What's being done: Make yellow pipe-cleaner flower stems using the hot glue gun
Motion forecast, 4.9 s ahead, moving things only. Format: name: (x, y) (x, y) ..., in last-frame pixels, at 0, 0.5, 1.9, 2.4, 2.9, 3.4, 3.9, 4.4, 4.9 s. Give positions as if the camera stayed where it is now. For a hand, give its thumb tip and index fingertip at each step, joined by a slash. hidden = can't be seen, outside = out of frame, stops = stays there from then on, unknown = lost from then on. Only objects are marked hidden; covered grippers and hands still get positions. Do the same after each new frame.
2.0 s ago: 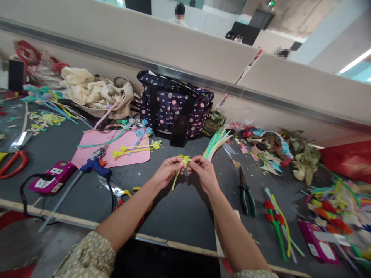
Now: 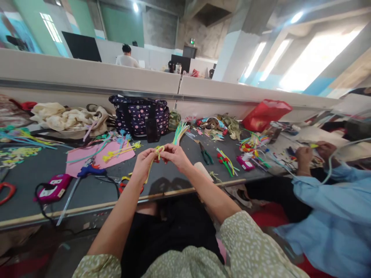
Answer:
yellow pipe cleaner: (157, 152) (167, 226) (180, 231) (181, 228) (181, 231) (175, 228) (174, 228) (168, 236) (172, 243)
left hand: (159, 154)/(159, 156) (169, 229)/(167, 229) (180, 237)/(177, 236) (181, 238)/(179, 235) (180, 240)/(178, 238) (175, 237)/(174, 234) (173, 241)/(174, 240) (169, 235)/(168, 235) (172, 241)/(171, 242)
right hand: (160, 153)/(160, 152) (174, 224)/(176, 221) (185, 231)/(186, 225) (185, 225)/(185, 221) (183, 230)/(185, 224) (180, 234)/(176, 226) (176, 238)/(178, 240) (170, 270)/(169, 261) (182, 255)/(173, 246)

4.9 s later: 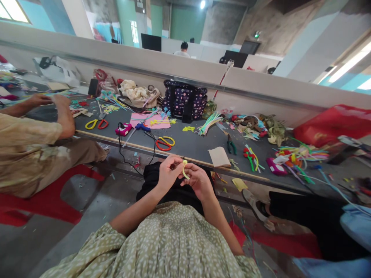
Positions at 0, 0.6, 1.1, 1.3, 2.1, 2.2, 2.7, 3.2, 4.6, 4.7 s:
right hand: (189, 172)/(184, 168) (188, 167)/(188, 170) (187, 168)/(187, 173) (185, 169)/(186, 173) (187, 169)/(187, 173) (186, 169)/(187, 174) (185, 171)/(186, 177) (184, 171)/(183, 175) (187, 169)/(186, 174) (187, 168)/(187, 173)

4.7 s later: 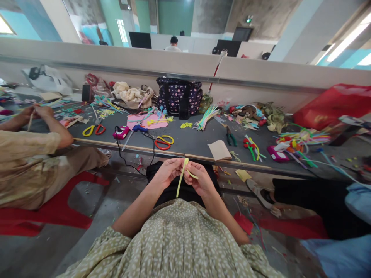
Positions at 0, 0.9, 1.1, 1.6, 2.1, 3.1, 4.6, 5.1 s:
yellow pipe cleaner: (185, 163) (187, 172) (188, 172) (188, 164) (186, 163) (187, 161) (190, 165) (186, 168)
left hand: (182, 159)/(187, 163) (189, 168)/(187, 171) (189, 168)/(187, 171) (187, 165)/(185, 169) (186, 163)/(184, 167) (193, 171)/(190, 174) (188, 166)/(188, 170) (186, 163)/(185, 163)
right hand: (187, 165)/(187, 170) (189, 166)/(188, 166) (189, 165)/(189, 167) (193, 164)/(192, 163) (189, 172)/(187, 169) (191, 166)/(191, 166) (192, 165)/(191, 167) (189, 162)/(191, 156)

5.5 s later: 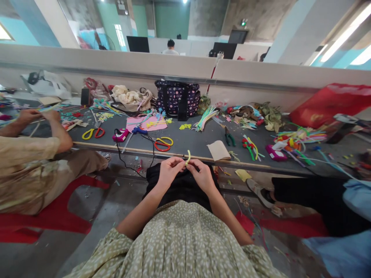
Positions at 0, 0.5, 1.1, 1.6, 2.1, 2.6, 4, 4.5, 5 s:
yellow pipe cleaner: (188, 159) (186, 162) (187, 163) (187, 163) (186, 162) (188, 163) (189, 169) (190, 171) (191, 174)
left hand: (185, 162)/(185, 163) (186, 166)/(186, 170) (186, 168)/(186, 172) (186, 164)/(186, 168) (187, 165)/(187, 169) (189, 169)/(188, 175) (189, 172)/(189, 173) (190, 173)/(190, 175) (186, 170)/(183, 171)
right hand: (189, 165)/(186, 164) (189, 168)/(187, 168) (192, 173)/(186, 172) (192, 169)/(187, 168) (194, 169)/(188, 168) (191, 170)/(189, 170) (192, 171)/(190, 174) (192, 171)/(192, 177) (202, 171)/(199, 166)

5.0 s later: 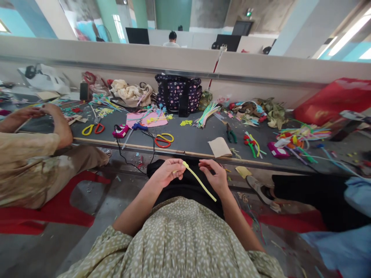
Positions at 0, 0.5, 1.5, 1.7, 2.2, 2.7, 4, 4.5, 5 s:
yellow pipe cleaner: (191, 171) (190, 170) (189, 169) (190, 170) (188, 177) (186, 177) (189, 177) stops
left hand: (186, 167)/(184, 168) (189, 169)/(187, 170) (189, 170)/(188, 171) (190, 171)/(190, 168) (188, 171)/(191, 173) (187, 169)/(188, 172) (188, 170)/(185, 175) (188, 167)/(184, 173) (189, 171)/(190, 171)
right hand: (202, 168)/(200, 163) (192, 173)/(187, 169) (190, 170)/(189, 173) (191, 172)/(191, 175) (191, 170)/(190, 176) (187, 172)/(189, 175) (190, 173)/(191, 179) stops

